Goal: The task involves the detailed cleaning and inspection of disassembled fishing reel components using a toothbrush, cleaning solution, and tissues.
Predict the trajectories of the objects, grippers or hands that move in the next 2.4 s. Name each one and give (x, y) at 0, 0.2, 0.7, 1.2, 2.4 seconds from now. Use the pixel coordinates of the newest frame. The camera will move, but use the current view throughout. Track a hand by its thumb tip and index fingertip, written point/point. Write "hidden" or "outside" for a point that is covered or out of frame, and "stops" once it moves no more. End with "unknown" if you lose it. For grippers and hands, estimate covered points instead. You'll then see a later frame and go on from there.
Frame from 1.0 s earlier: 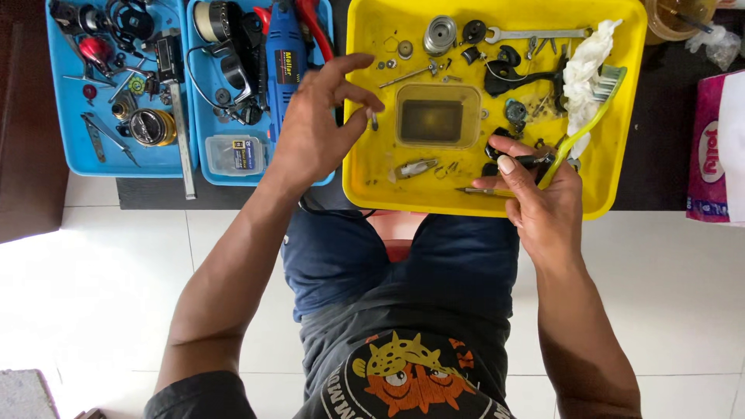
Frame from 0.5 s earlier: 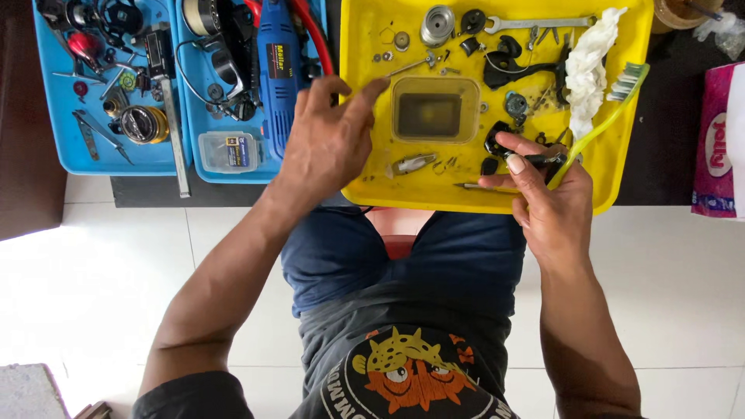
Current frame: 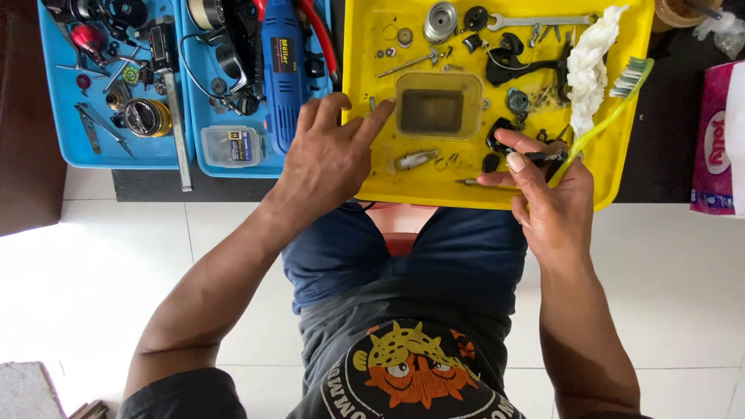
yellow-green toothbrush: (597, 128) (594, 126) (594, 120) (602, 125) (675, 171)
black reel handle piece: (544, 157) (540, 159) (541, 149) (554, 150) (663, 185)
small clear tub of cleaning solution: (439, 106) (439, 106) (439, 106) (441, 107) (677, 93)
left hand: (367, 140)/(387, 101) (372, 144)/(378, 100) (401, 116)/(380, 77) (397, 107)/(400, 75) (617, 90)/(639, 42)
right hand: (513, 156)/(509, 140) (508, 161)/(502, 150) (510, 153)/(514, 154) (526, 150)/(530, 156) (633, 159)/(652, 163)

